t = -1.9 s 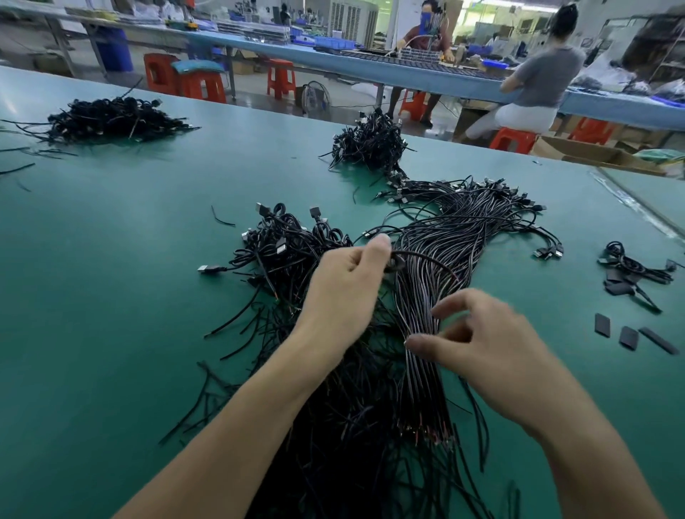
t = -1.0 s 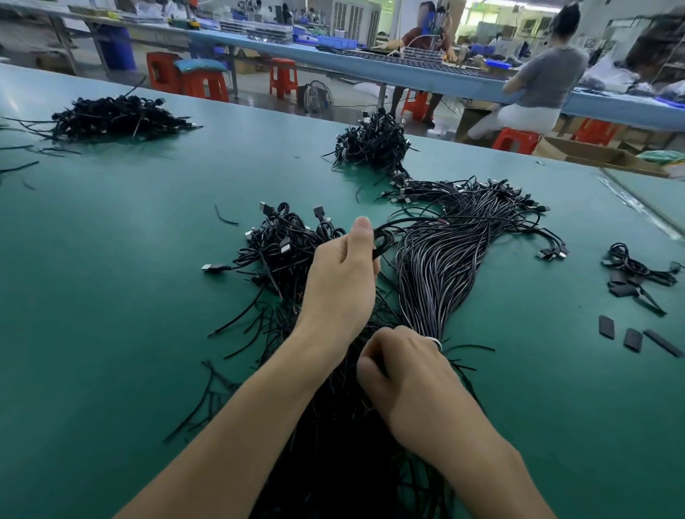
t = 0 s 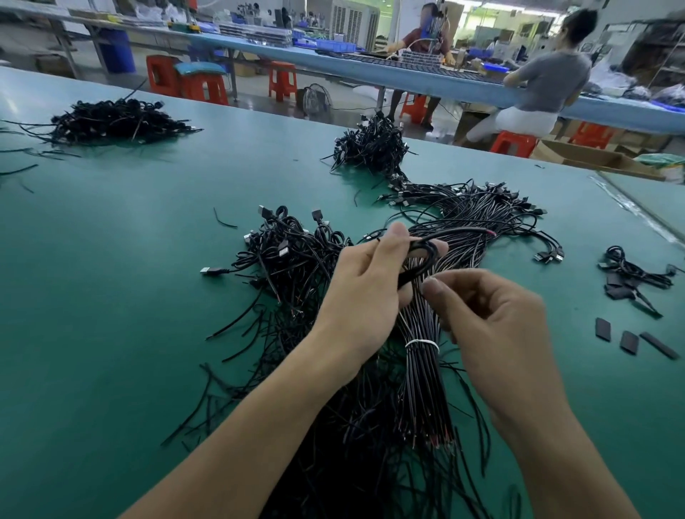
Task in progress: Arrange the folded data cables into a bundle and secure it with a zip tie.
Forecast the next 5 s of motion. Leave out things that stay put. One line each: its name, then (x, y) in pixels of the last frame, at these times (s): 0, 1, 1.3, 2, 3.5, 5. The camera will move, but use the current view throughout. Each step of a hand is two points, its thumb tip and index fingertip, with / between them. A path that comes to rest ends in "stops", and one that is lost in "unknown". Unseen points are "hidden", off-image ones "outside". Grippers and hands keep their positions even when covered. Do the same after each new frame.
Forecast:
black USB data cable: (417, 260) (412, 323) (425, 328) (420, 323) (463, 276) (461, 303)
black twist tie: (417, 276) (409, 304) (436, 310) hidden (437, 278) (467, 296)
left hand: (395, 221)/(443, 246) (416, 270)/(418, 335) (454, 295)/(434, 356) (442, 352)/(411, 351) (452, 282)/(469, 263) (457, 289)/(424, 270)
right hand: (422, 278)/(423, 280) (415, 303)/(412, 302) (432, 321)/(440, 316) (419, 312)/(410, 310) (454, 291)/(465, 270) (445, 286)/(470, 286)

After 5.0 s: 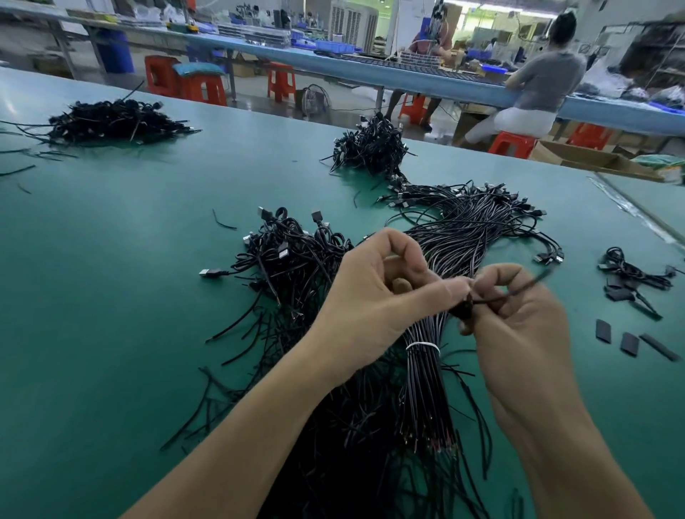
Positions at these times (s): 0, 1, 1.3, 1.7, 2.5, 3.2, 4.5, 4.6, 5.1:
black USB data cable: (462, 306) (436, 301) (456, 284) (462, 266) (314, 248) hidden hidden hidden hidden
black USB data cable: hidden hidden hidden hidden hidden hidden (467, 390) (483, 413) (441, 389)
black twist tie: (469, 299) (455, 294) (452, 293) (445, 283) hidden hidden hidden hidden hidden
left hand: (459, 292)/(426, 273) (404, 276)/(447, 291) (460, 311)/(450, 288) (449, 296)/(437, 292) (341, 251)/(305, 215) (417, 359)/(419, 350) (397, 322)/(397, 330) (394, 325)/(399, 333) (413, 339)/(419, 342)
right hand: (447, 288)/(472, 289) (440, 289)/(466, 299) (456, 281)/(495, 293) (461, 286)/(490, 293) (405, 344)/(429, 358) (427, 366)/(439, 366) (479, 411)/(467, 406) (487, 402)/(489, 414) (417, 347)/(439, 360)

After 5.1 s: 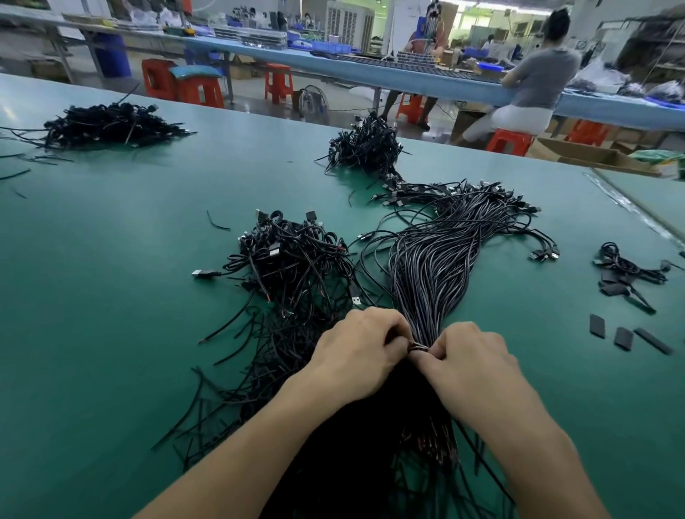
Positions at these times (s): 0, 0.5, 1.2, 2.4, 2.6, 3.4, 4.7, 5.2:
black USB data cable: (433, 385) (434, 383) (434, 380) (435, 382) (479, 402) (428, 382) (436, 404) (420, 361)
left hand: (405, 337)/(412, 339) (425, 337)/(420, 337) (407, 329)/(409, 336) (401, 329)/(405, 336) (398, 326)/(403, 336) (410, 330)/(412, 337) (404, 326)/(406, 333) (408, 331)/(411, 334)
right hand: (409, 344)/(432, 357) (416, 320)/(430, 355) (408, 355)/(439, 374) (416, 377)/(440, 385) (469, 416)/(480, 410) (402, 361)/(441, 379) (419, 392)/(443, 401) (419, 348)/(429, 366)

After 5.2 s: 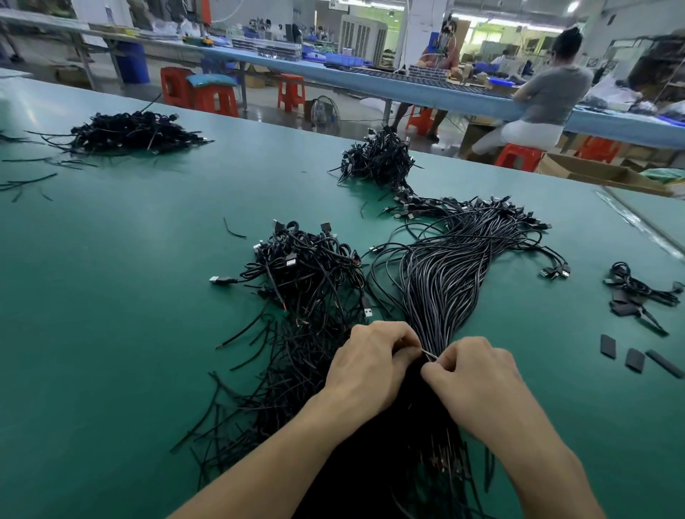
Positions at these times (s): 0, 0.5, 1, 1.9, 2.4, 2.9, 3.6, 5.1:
black USB data cable: (430, 375) (471, 443) (483, 460) (441, 330) (431, 323) (435, 310) (410, 325) (380, 319)
left hand: (419, 344)/(422, 347) (414, 339)/(415, 347) (409, 330)/(409, 339) (396, 327)/(414, 301) (437, 318)/(401, 331) (462, 277)/(446, 355) (407, 254)/(441, 260) (406, 220)/(425, 247)
right hand: (430, 362)/(440, 380) (461, 452)/(479, 460) (477, 471)/(497, 491) (449, 333)/(445, 349) (445, 315)/(449, 333) (471, 291)/(458, 285) (417, 321)/(413, 341) (443, 286)/(415, 295)

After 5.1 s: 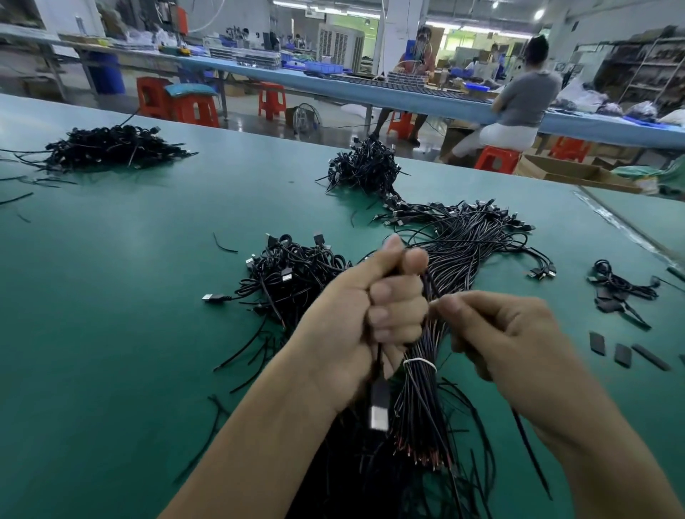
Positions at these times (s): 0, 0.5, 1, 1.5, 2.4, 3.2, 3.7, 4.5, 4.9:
black USB data cable: (387, 337) (420, 330) (445, 340) (437, 365) (375, 269) (375, 267) (435, 307) (365, 261) (372, 263)
left hand: (408, 236)/(430, 264) (431, 284)/(438, 312) (468, 285)/(428, 351) (435, 291)/(443, 341) (365, 239)/(353, 299) (362, 237)/(354, 301) (428, 273)/(434, 333) (344, 232)/(363, 282) (355, 237)/(369, 283)
right hand: (448, 301)/(419, 309) (410, 351)/(431, 381) (471, 328)/(468, 323) (430, 314)/(446, 320) (405, 338)/(422, 339) (390, 356)/(387, 368) (448, 275)/(466, 280) (360, 358)/(366, 362) (387, 333)/(384, 342)

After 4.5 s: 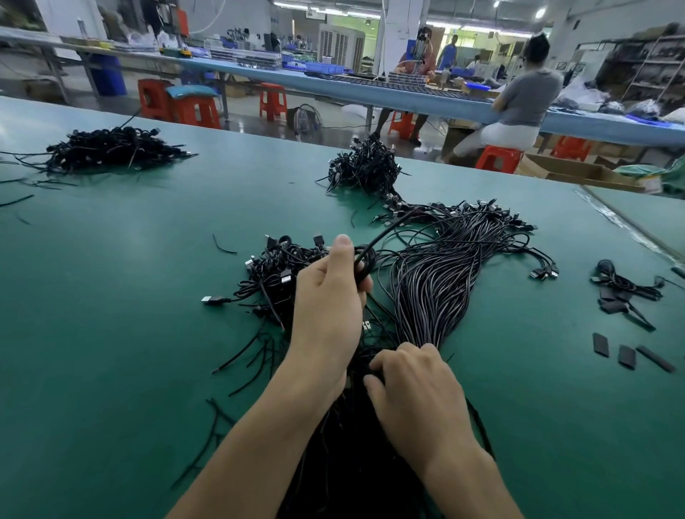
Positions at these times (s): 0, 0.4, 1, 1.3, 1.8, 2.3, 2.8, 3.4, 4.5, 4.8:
black USB data cable: (364, 263) (371, 265) (419, 293) (398, 282) (396, 278) (396, 330) (414, 356) (406, 343) (431, 282) (429, 282)
black twist tie: hidden hidden (410, 313) (373, 274) (372, 283) (394, 310) (406, 333) hidden (435, 296) (431, 286)
left hand: (343, 233)/(362, 284) (354, 239)/(368, 285) (406, 256)/(438, 284) (391, 240)/(398, 288) (384, 238)/(375, 290) (407, 277)/(399, 339) (453, 422)/(436, 389) (415, 359)/(419, 362) (438, 297)/(439, 286) (437, 294)/(444, 273)
right hand: (360, 361)/(366, 365) (387, 336)/(384, 345) (405, 309)/(399, 303) (390, 318)/(381, 305) (401, 309)/(384, 303) (404, 305)/(398, 308) (408, 338)/(407, 342) (399, 331)/(387, 317) (446, 282)/(465, 284) (441, 278)/(464, 286)

